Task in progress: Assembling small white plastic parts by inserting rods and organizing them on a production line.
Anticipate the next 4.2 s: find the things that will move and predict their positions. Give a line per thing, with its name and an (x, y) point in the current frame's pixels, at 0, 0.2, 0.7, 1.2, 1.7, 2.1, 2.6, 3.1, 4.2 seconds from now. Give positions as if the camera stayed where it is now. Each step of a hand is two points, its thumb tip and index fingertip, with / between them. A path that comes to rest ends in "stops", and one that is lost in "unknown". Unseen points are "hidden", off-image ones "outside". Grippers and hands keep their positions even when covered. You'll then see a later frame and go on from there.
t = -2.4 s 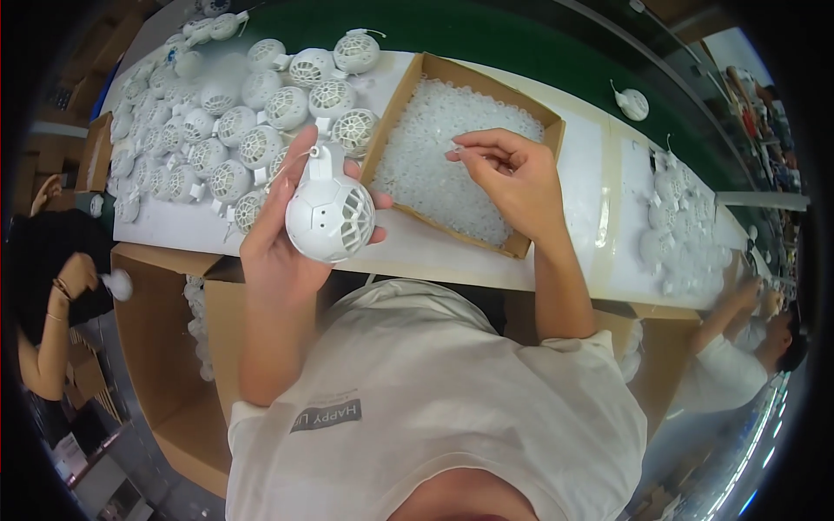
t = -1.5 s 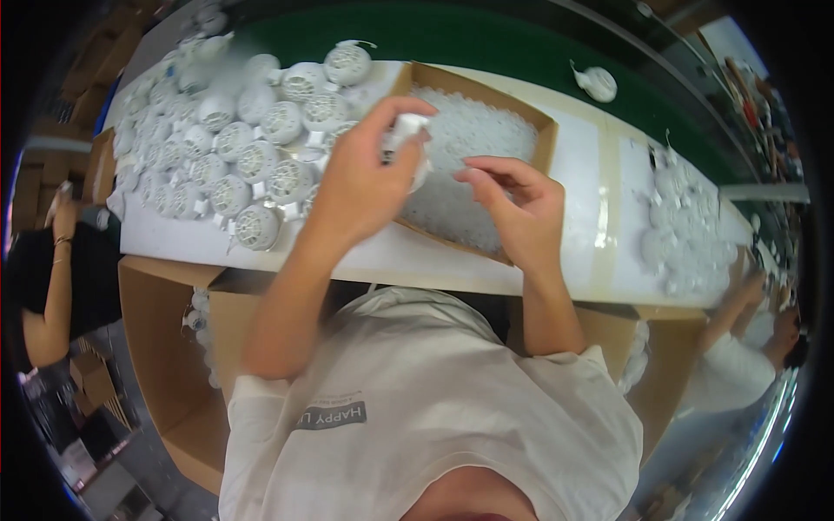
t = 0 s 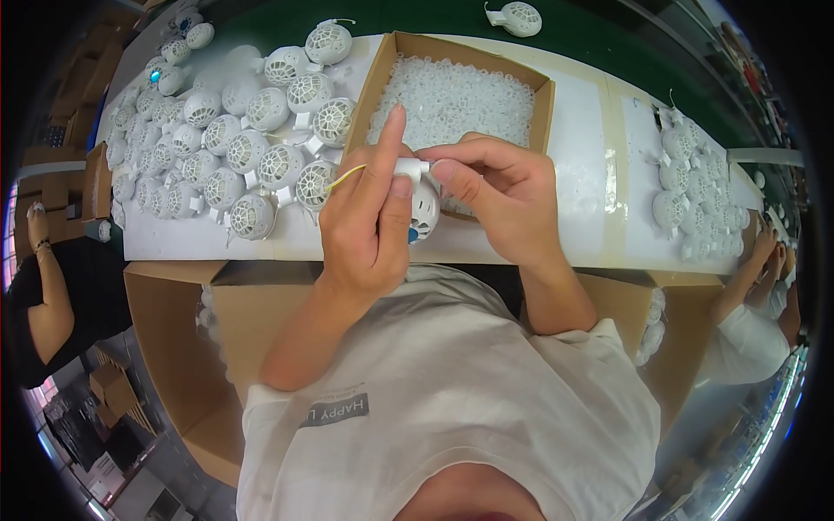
white round fan housing with wires: (417, 206) (418, 215) (396, 225) (374, 243) hidden hidden hidden hidden hidden
white round fan housing with wires: (252, 216) (252, 216) (252, 216) (252, 216) (252, 216) (255, 217) (242, 255) (349, 259) (376, 254)
left hand: (402, 175)/(401, 109) (401, 169)/(399, 106) (390, 186)/(387, 126) (362, 201)/(358, 139) (201, 332)/(189, 307) (269, 222)/(247, 198) (226, 260)/(218, 231) (333, 218)/(366, 172) (395, 255)/(381, 193)
right hand: (436, 178)/(421, 158) (433, 177)/(426, 152) (414, 196)/(414, 187) (387, 198)/(381, 182) (453, 142)/(454, 131) (456, 140)/(461, 134) (455, 149)/(444, 139) (461, 153)/(447, 120) (411, 229)/(387, 159)

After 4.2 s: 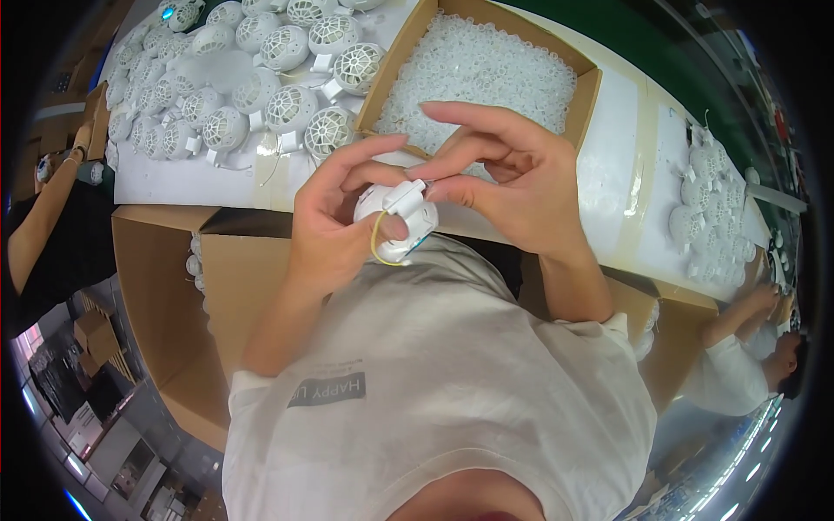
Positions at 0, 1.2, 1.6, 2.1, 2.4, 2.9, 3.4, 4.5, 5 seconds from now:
white round fan housing with wires: (396, 219) (394, 259) (328, 206) (349, 212) (360, 195) (380, 214) (359, 190) (419, 236) (219, 287)
left hand: (414, 222)/(404, 150) (372, 208)/(395, 171) (288, 178)/(309, 118) (340, 161)/(365, 158) (353, 152)/(367, 144) (375, 167)/(391, 164) (393, 162)/(382, 116) (471, 270)/(430, 141) (268, 293)/(201, 220)
right hand: (433, 195)/(419, 112) (448, 154)/(437, 108) (479, 118)/(477, 106) (477, 119)/(474, 112) (470, 136)/(458, 127) (431, 170)/(419, 152) (426, 179)/(428, 157) (460, 187)/(466, 178) (435, 175)/(430, 153)

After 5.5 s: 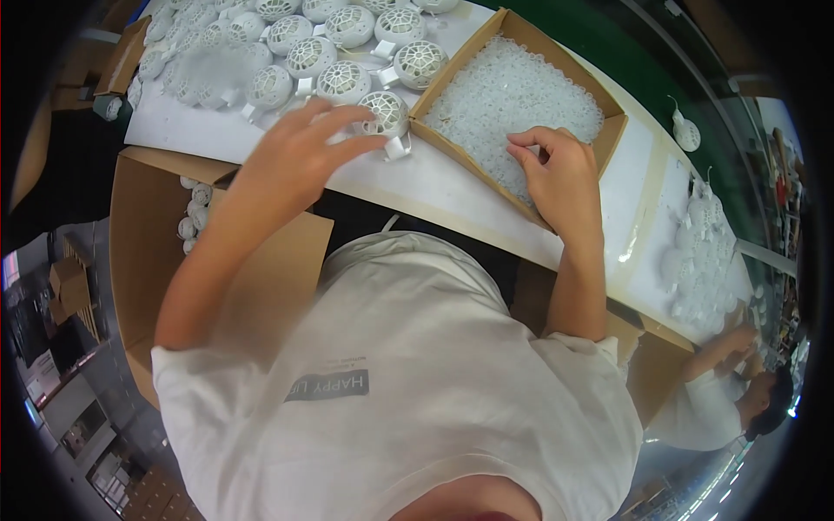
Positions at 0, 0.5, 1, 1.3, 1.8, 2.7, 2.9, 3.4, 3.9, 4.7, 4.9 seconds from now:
white round fan housing with wires: (382, 115) (365, 140) (419, 169) (432, 166) (419, 158) (464, 203) (456, 198) (479, 219) (479, 227) (466, 240) (482, 232)
left hand: (327, 157)/(371, 141) (368, 143)/(387, 108) (448, 152)/(448, 130) (463, 155)/(453, 130) (470, 159)/(462, 134) (491, 271)/(514, 148) (476, 263)/(478, 165) (497, 225)/(515, 148) (491, 193)/(515, 152) (490, 187)/(507, 171) (506, 207)/(513, 171)
right hand: (517, 147)/(516, 137) (513, 160)/(516, 151) (516, 144)/(522, 135) (506, 160)/(512, 153) (491, 168)/(497, 150) (526, 200)/(524, 181) (498, 193)/(500, 177) (497, 207)/(500, 189) (502, 207)/(505, 191) (503, 200)/(518, 194) (511, 214)/(524, 204)

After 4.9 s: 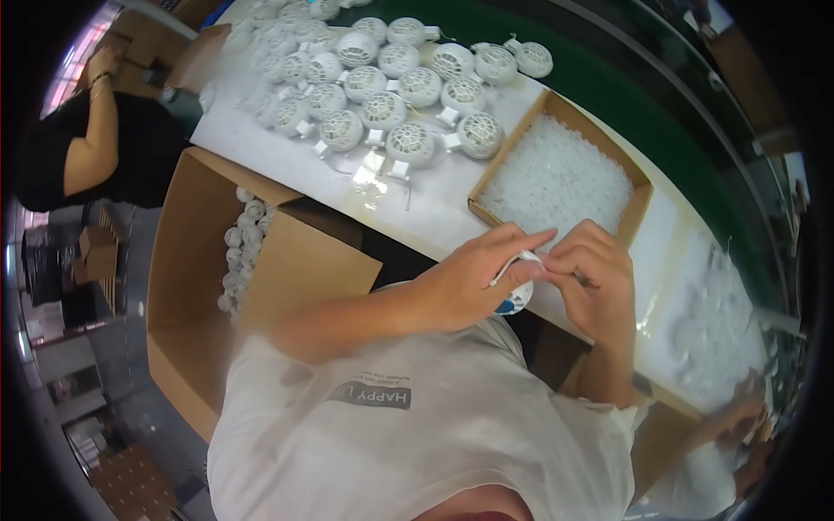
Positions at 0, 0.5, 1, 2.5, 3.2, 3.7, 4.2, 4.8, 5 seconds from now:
white round fan housing with wires: (513, 289) (462, 243) (488, 226) (494, 257) (515, 268) (515, 294) (426, 272) hidden hidden
left hand: (537, 269)/(546, 238) (439, 204)/(480, 188) (480, 183)/(502, 162) (505, 248)/(505, 173) (523, 263)/(527, 185) (526, 272)/(539, 202) (420, 244)/(440, 196) (460, 61)/(491, 43) (601, 15)/(617, 9)
right hand: (540, 276)/(551, 268) (559, 206)/(563, 198) (559, 218)/(557, 212) (520, 261)/(523, 242) (533, 260)/(543, 251) (536, 273)/(550, 264) (506, 268)/(510, 253) (566, 235)/(570, 231) (560, 235)/(566, 234)

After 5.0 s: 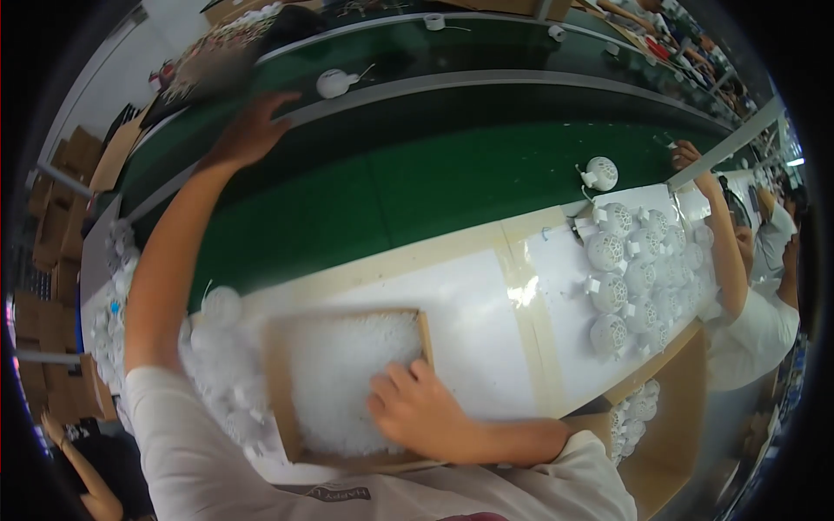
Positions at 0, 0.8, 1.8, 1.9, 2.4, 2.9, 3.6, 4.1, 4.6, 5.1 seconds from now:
white round fan housing with wires: (334, 83) (267, 367) (304, 501) (308, 508) (322, 516) outside (337, 507) (337, 512) (322, 496) (277, 444)
left hand: (286, 122)/(295, 93) (244, 366)/(260, 320) (318, 509)/(288, 481) (324, 518)/(289, 480) outside/(302, 475) outside/(350, 477) outside/(337, 475) (307, 520)/(314, 455) (306, 489)/(305, 456) (291, 458)/(297, 443)
right hand: (389, 410)/(393, 405) (387, 417)/(382, 418) (321, 479)/(309, 470) (324, 493)/(310, 485) outside/(326, 514) (341, 514)/(333, 516) (342, 516)/(322, 497) (338, 477)/(319, 464) (373, 391)/(368, 383) (349, 472)/(339, 463)

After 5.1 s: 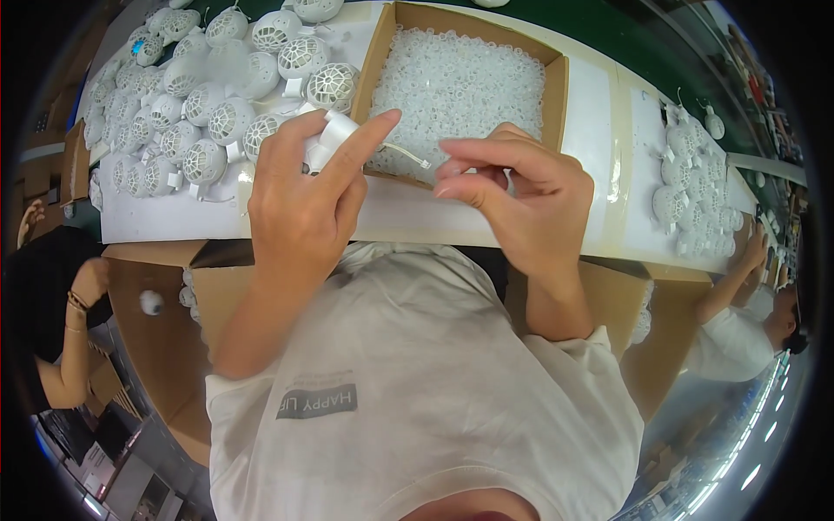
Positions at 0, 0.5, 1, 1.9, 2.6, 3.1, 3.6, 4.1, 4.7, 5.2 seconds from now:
white round fan housing with wires: (328, 143) (363, 184) (393, 224) (189, 312) hidden hidden hidden hidden hidden hidden
white round fan housing with wires: (203, 162) (203, 162) (203, 162) (203, 162) (175, 199) (298, 214) (349, 246) (353, 225) (362, 229) (379, 263)
left hand: (342, 166)/(387, 118) (393, 187)/(386, 112) (438, 245)/(399, 125) (209, 334)/(176, 276) (197, 195)/(169, 165) (279, 200)/(295, 145) (322, 198)/(386, 187) (380, 224)/(387, 178) (392, 228)/(375, 197) (412, 267)/(401, 236)
right hand: (444, 181)/(444, 156) (424, 170)/(425, 149) (419, 182)/(418, 155) (462, 146)/(456, 126) (472, 146)/(464, 135) (437, 158)/(431, 133) (417, 186)/(425, 149) (428, 182)/(445, 150) (422, 207)/(408, 185) (414, 227)/(412, 180)

